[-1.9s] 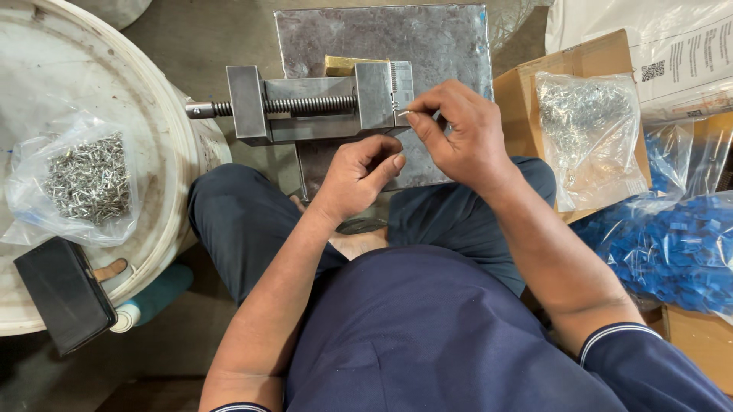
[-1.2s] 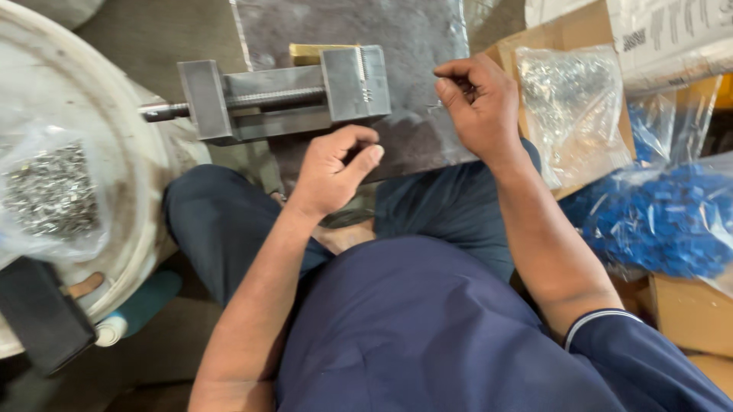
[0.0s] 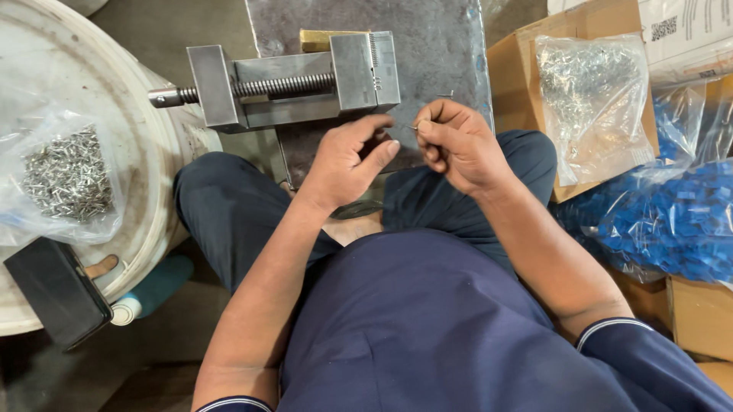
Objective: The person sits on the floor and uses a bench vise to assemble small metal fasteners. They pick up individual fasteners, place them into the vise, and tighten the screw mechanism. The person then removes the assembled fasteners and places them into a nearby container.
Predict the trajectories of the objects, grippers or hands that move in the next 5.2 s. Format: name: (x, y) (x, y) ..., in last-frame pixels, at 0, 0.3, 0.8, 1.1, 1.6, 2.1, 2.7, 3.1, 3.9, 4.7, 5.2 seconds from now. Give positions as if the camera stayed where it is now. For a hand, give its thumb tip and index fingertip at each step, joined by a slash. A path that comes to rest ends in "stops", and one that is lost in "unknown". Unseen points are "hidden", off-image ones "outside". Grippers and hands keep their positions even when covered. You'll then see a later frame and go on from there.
small metal pin: (413, 127) (398, 133) (388, 85) (389, 82) (388, 83) hidden hidden hidden hidden hidden hidden
small metal pin: (450, 95) (450, 95) hidden hidden hidden hidden (457, 96) (425, 119) (393, 132) (382, 78) hidden
left hand: (394, 146)/(390, 127) (393, 142)/(390, 143) (394, 140)/(390, 142) (397, 141)/(392, 142) (396, 140)/(392, 142) (397, 141)/(393, 140) (388, 148)/(383, 148) (389, 145)/(385, 138) (392, 134)/(392, 138) (395, 139)/(393, 130) (351, 155)/(345, 148)
right hand: (420, 124)/(419, 126) (410, 128)/(409, 130) (401, 86)/(402, 84) (402, 79)/(401, 84) (400, 77)/(401, 85) (407, 68)/(409, 66) (456, 105)/(458, 95) (431, 122)/(437, 116) (399, 135)/(402, 127) (392, 80)/(391, 70) (582, 138)/(585, 132)

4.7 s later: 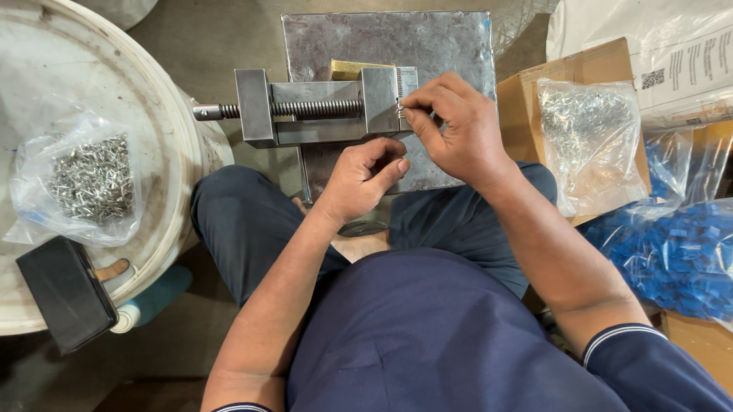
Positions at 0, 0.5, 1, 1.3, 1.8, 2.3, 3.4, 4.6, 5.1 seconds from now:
handful of small metal pins: hidden hidden hidden hidden hidden (582, 175) (572, 156) hidden (434, 129)
left hand: (407, 164)/(404, 156) (363, 176)/(358, 169) (327, 176)/(321, 160) (324, 173)/(316, 156) (327, 174)/(320, 157) (335, 175)/(327, 160) (369, 167)/(361, 157) (404, 172)/(395, 159) (405, 172)/(397, 159)
right hand: (409, 111)/(408, 102) (578, 173)/(581, 169) (533, 172)/(566, 163) (539, 168)/(540, 167) (541, 159)/(555, 164) (559, 160)/(561, 152) (566, 124)/(560, 154) (423, 124)/(412, 110) (434, 135)/(427, 115)

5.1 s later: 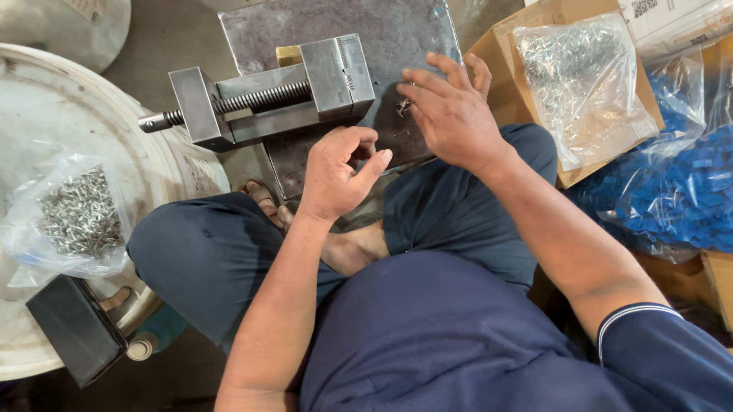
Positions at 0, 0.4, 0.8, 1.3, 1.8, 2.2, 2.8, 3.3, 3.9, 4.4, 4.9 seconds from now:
small metal pin: hidden hidden hidden (395, 133) (411, 141) (392, 138) (390, 133) (375, 97) (372, 95) stops
left hand: (386, 156)/(376, 143) (380, 148)/(371, 139) (385, 153)/(377, 147) (390, 154)/(385, 138) (388, 157)/(386, 144) (385, 156)/(382, 137) (380, 149)/(383, 147) (388, 149)/(386, 130) stops
right hand: (413, 112)/(402, 91) (404, 118)/(397, 86) (420, 143)/(416, 129) (409, 129)/(414, 129) (418, 145)/(417, 131) (402, 141)/(405, 135) (393, 133)/(396, 130) (380, 99)/(387, 92) (379, 93)/(386, 89) stops

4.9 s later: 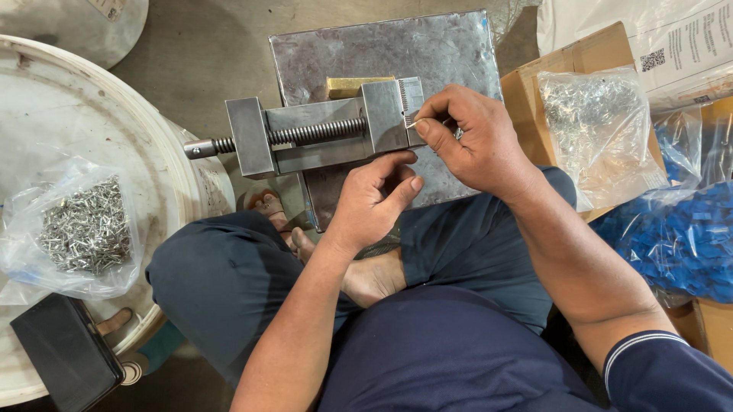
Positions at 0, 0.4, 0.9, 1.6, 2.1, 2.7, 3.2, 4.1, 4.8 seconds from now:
small metal pin: hidden hidden (464, 153) (454, 158) (423, 171) (417, 131) (413, 131) hidden hidden
left hand: (419, 181)/(416, 161) (419, 182)/(417, 162) (411, 186)/(408, 167) (416, 181)/(412, 162) (415, 176)/(413, 184) (425, 181)/(416, 178) (425, 183)/(418, 180) (415, 186)/(404, 185) (406, 187)/(399, 185)
right hand: (418, 126)/(424, 120) (416, 129)/(420, 120) (476, 152)/(478, 145) (454, 156)/(458, 156) (438, 164)/(435, 170) (429, 122)/(431, 132) (436, 118)/(438, 116) (434, 152)/(438, 137) (434, 150)/(438, 139)

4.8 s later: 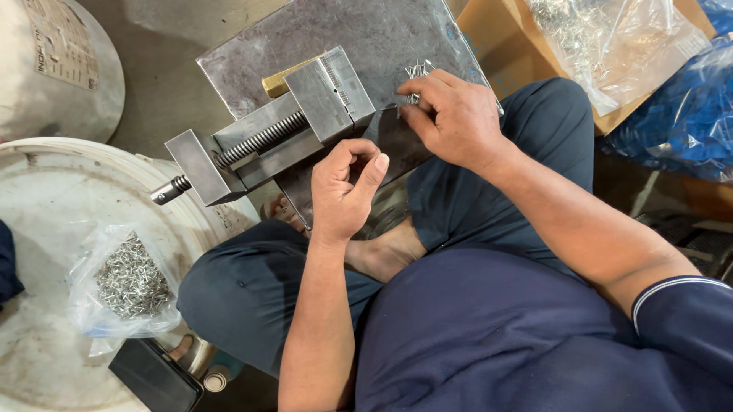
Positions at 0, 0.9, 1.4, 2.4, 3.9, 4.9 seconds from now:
small metal pin: (410, 101) (391, 147) (368, 97) hidden hidden hidden
small metal pin: hidden hidden hidden (415, 117) (405, 144) (366, 93)
left hand: (385, 158)/(378, 158) (384, 149)/(388, 155) (393, 147)/(393, 143) (393, 152)/(386, 148) (400, 147)/(398, 148) (402, 145)/(394, 130)
right hand: (406, 109)/(406, 95) (400, 146)/(398, 140) (381, 95)/(384, 87) (423, 122)/(423, 112) (416, 136)/(416, 140) (372, 92)/(374, 81)

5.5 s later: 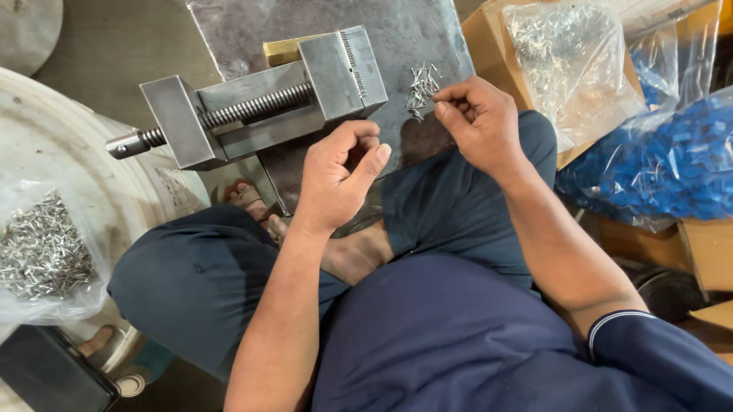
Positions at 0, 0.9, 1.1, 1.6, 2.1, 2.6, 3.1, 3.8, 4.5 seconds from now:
small metal pin: hidden (410, 113) (407, 125) (388, 136) (381, 99) (372, 91) (372, 92) hidden hidden
left hand: (385, 151)/(378, 141) (388, 148)/(380, 133) (393, 152)/(385, 130) (387, 142)/(386, 149) (373, 129)/(377, 141) (384, 135)/(381, 137) (387, 140)/(382, 124) (384, 144)/(378, 128) (380, 143)/(375, 130)
right hand: (438, 105)/(438, 97) (417, 110)/(417, 107) (420, 119)/(419, 122) (399, 139)/(396, 126) (394, 103)/(398, 97) (384, 91)/(387, 84) (388, 95)/(390, 84) unknown

